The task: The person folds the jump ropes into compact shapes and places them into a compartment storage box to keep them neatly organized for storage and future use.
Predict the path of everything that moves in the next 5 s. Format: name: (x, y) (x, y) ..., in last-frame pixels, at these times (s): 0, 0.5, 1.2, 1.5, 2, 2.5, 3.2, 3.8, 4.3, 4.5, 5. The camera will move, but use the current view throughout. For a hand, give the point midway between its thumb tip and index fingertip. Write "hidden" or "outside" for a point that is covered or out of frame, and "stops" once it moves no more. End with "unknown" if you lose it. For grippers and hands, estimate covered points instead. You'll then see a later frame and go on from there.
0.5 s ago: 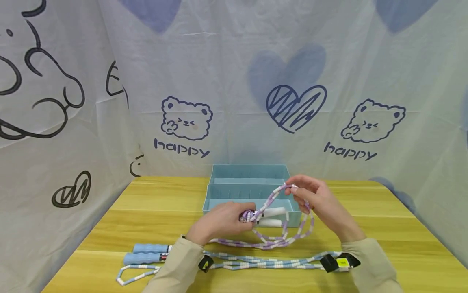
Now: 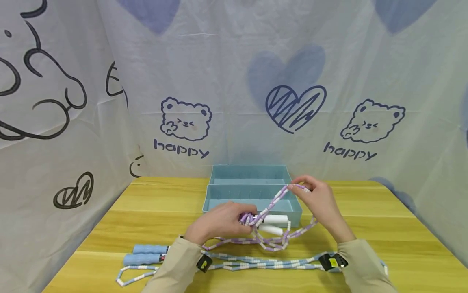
purple and white beaded jump rope: (254, 221) (257, 218) (258, 219) (254, 213) (243, 203) (240, 195) (241, 189) (245, 196) (250, 204) (251, 206) (252, 211)
left hand: (250, 223) (260, 212) (262, 215) (256, 212) (244, 204) (241, 197) (242, 190) (245, 196) (251, 202) (252, 204) (255, 212)
right hand: (285, 184) (289, 182) (292, 186) (290, 190) (288, 197) (284, 208) (261, 240) (258, 226) (259, 210) (259, 210) (259, 203)

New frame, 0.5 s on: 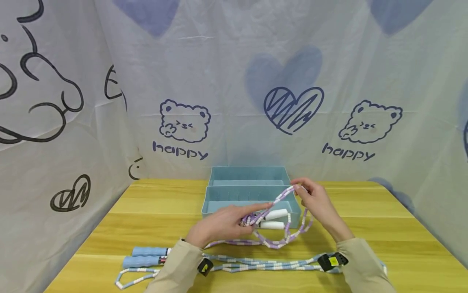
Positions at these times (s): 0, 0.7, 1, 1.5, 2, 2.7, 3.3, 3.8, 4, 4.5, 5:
purple and white beaded jump rope: (256, 219) (257, 220) (253, 215) (242, 204) (239, 197) (240, 191) (244, 197) (249, 205) (250, 207) (251, 212) (254, 214)
left hand: (259, 213) (261, 216) (255, 213) (243, 205) (240, 198) (241, 192) (244, 197) (250, 203) (251, 206) (254, 213) (259, 211)
right hand: (288, 183) (290, 187) (289, 191) (287, 197) (283, 209) (260, 241) (257, 227) (258, 210) (257, 211) (258, 204) (256, 196)

